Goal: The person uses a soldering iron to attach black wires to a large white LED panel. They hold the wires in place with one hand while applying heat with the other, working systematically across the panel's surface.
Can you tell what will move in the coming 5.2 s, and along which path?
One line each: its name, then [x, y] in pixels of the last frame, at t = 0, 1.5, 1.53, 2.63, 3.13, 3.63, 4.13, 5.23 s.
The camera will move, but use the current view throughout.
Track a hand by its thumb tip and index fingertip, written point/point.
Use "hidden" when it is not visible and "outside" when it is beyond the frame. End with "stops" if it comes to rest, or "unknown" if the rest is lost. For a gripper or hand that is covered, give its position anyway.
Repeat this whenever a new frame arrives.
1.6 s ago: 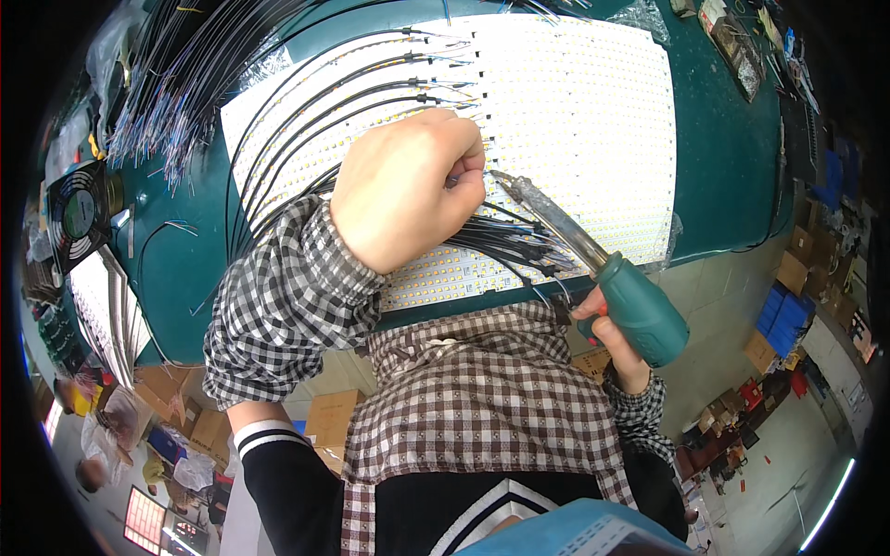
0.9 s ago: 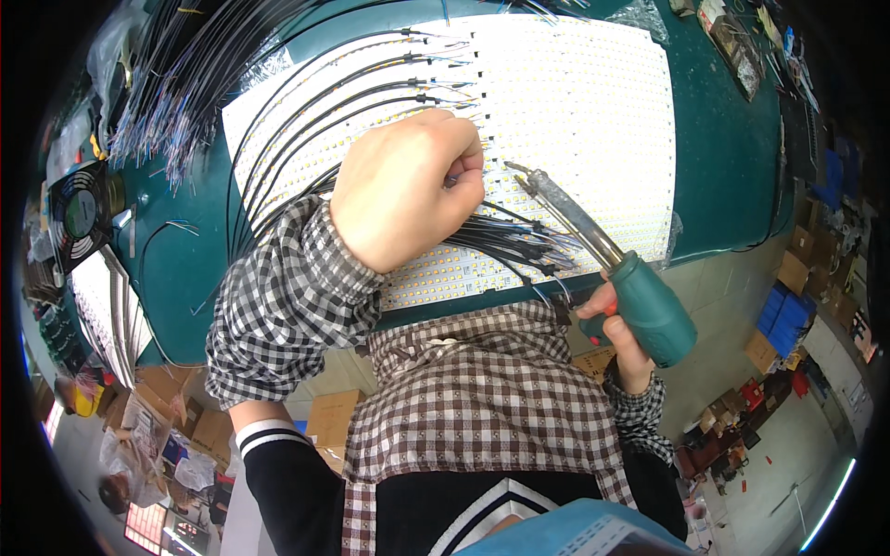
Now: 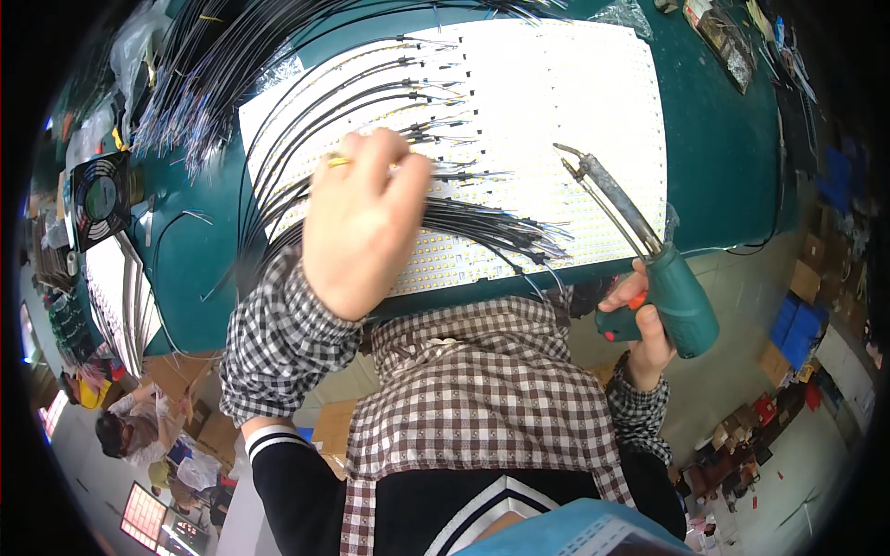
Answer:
green soldering gun: [659, 256] [639, 269] [637, 270] [616, 272] [632, 267] [632, 267] [627, 269] [624, 271]
left hand: [410, 189]/[421, 172] [460, 189]/[454, 186] [459, 189]/[454, 185] [466, 186]/[459, 178] [466, 185]/[461, 179] [469, 183]/[467, 175] stops
right hand: [641, 309]/[632, 254] [625, 323]/[616, 267] [623, 323]/[614, 267] [583, 326]/[593, 294] [607, 320]/[613, 271] [607, 319]/[616, 270] [599, 322]/[609, 278] [591, 323]/[602, 285]

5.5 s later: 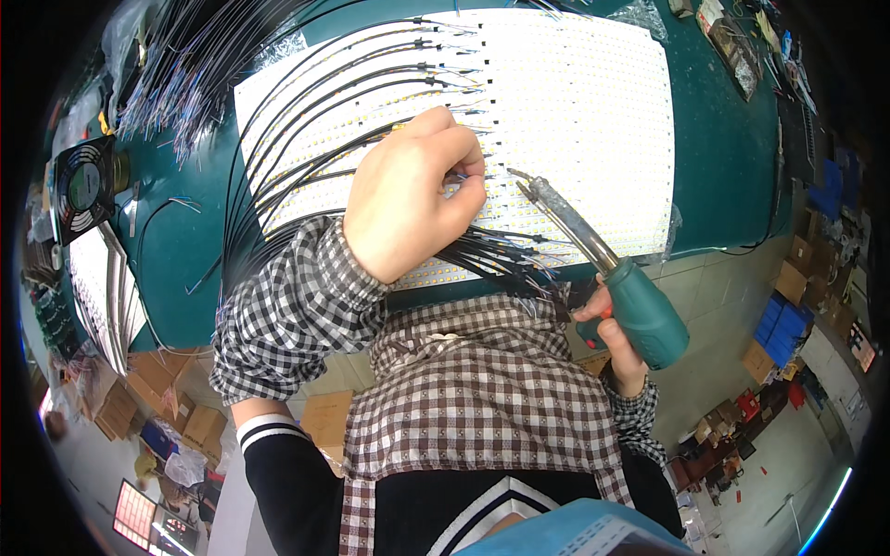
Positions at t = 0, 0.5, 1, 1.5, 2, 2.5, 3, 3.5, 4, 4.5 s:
green soldering gun: [619, 271] [642, 258] [648, 249] [651, 253] [635, 266] [613, 272] [617, 273] [607, 273] stops
right hand: [586, 322]/[597, 281] [622, 314]/[614, 259] [629, 301]/[621, 247] [632, 308]/[621, 251] [614, 318]/[604, 261] [584, 324]/[595, 279] [589, 325]/[596, 279] [577, 328]/[587, 288] [573, 325]/[582, 289] [571, 324]/[581, 288]

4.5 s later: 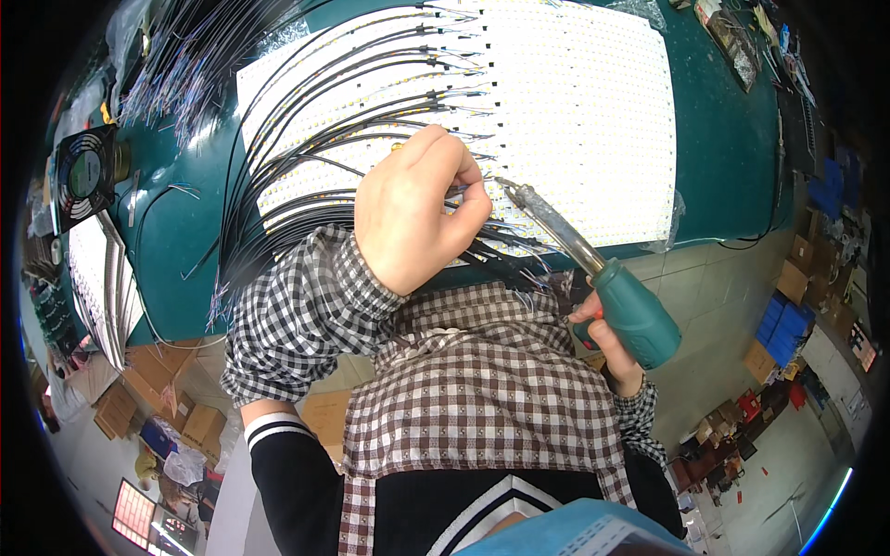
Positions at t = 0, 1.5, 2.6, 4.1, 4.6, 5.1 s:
green soldering gun: [605, 272] [615, 271] [618, 271] [644, 269] [629, 281] [610, 285]
right hand: [575, 323]/[586, 289] [585, 322]/[597, 281] [586, 321]/[601, 274] [625, 321]/[615, 267] [603, 332]/[609, 288] [579, 337]/[590, 299]

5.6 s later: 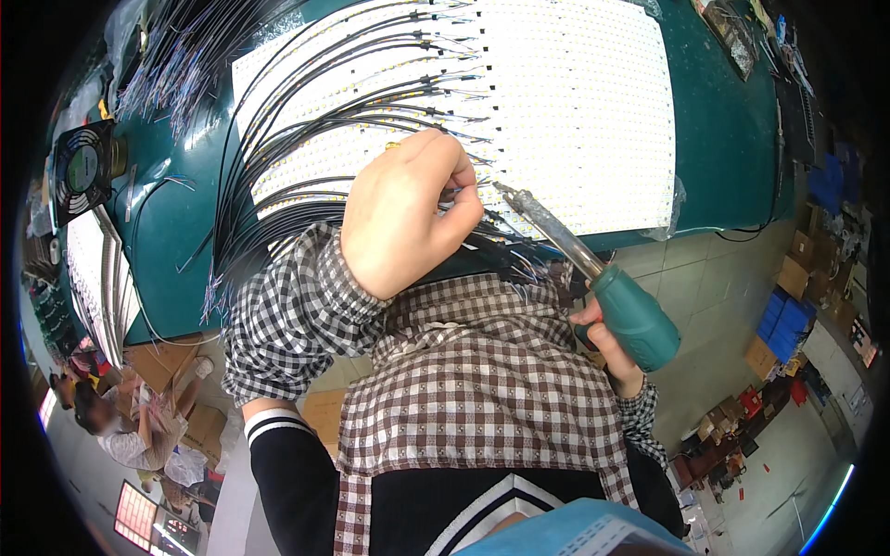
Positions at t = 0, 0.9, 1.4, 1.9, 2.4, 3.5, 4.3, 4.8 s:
green soldering gun: [604, 277] [622, 276] [614, 278] [610, 278] [606, 277] [627, 254] [633, 264] [616, 277]
left hand: [463, 189]/[457, 182] [473, 193]/[467, 183] [468, 187]/[464, 180] [467, 187]/[464, 181] [466, 187]/[463, 180] [460, 232]/[466, 219] [447, 201]/[441, 194] [449, 198]/[443, 192]
right hand: [574, 328]/[584, 297] [596, 324]/[603, 280] [585, 328]/[596, 287] [579, 328]/[596, 283] [576, 328]/[593, 284] [605, 310]/[600, 254] [612, 318]/[603, 260] [589, 329]/[597, 284]

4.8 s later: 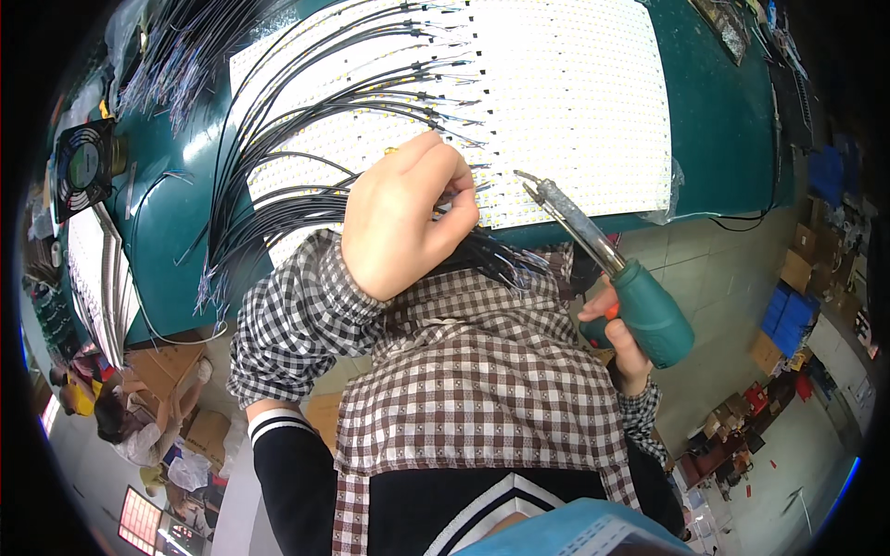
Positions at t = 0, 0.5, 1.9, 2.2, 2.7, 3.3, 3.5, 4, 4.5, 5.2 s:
green soldering gun: [626, 272] [608, 277] [628, 273] [616, 279] [607, 279] [612, 277] [615, 278] [648, 258] stops
black wire: [309, 156] [308, 156] [305, 159] [308, 159] [309, 158] [309, 159] [309, 159] [319, 129] stops
right hand: [600, 324]/[607, 279] [579, 330]/[589, 293] [612, 327]/[607, 267] [586, 330]/[596, 290] [577, 330]/[592, 287] [581, 328]/[596, 284] [585, 328]/[598, 285] [627, 314]/[620, 257] [630, 306]/[621, 250] [623, 308]/[613, 251]

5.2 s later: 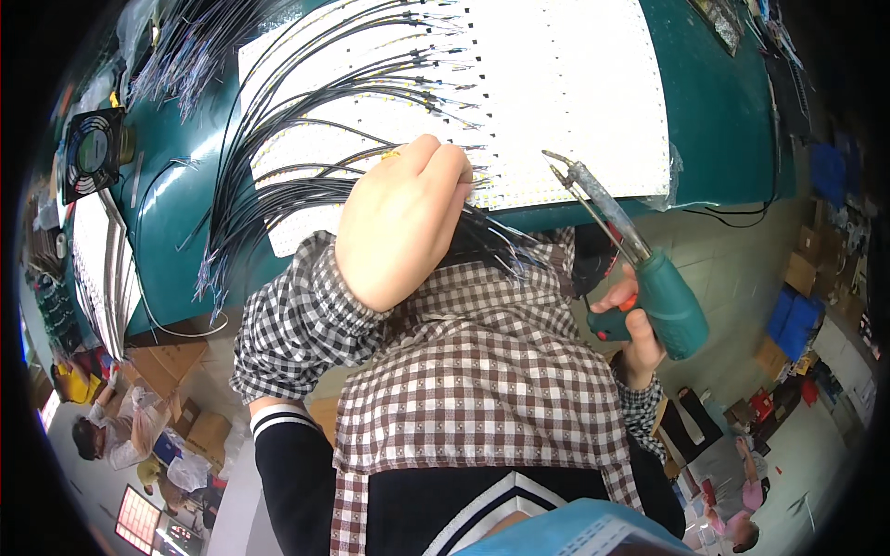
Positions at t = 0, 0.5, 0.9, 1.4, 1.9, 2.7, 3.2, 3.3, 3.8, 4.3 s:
green soldering gun: [651, 263] [636, 272] [629, 279] [611, 281] [606, 280] [613, 280] [624, 277] [622, 277] [611, 278] [608, 278]
right hand: [630, 316]/[621, 259] [617, 328]/[605, 285] [609, 333]/[606, 275] [580, 333]/[593, 295] [574, 331]/[589, 295] [581, 330]/[591, 297] [598, 329]/[605, 283] [596, 329]/[603, 286] [579, 330]/[591, 293] [575, 330]/[589, 295]

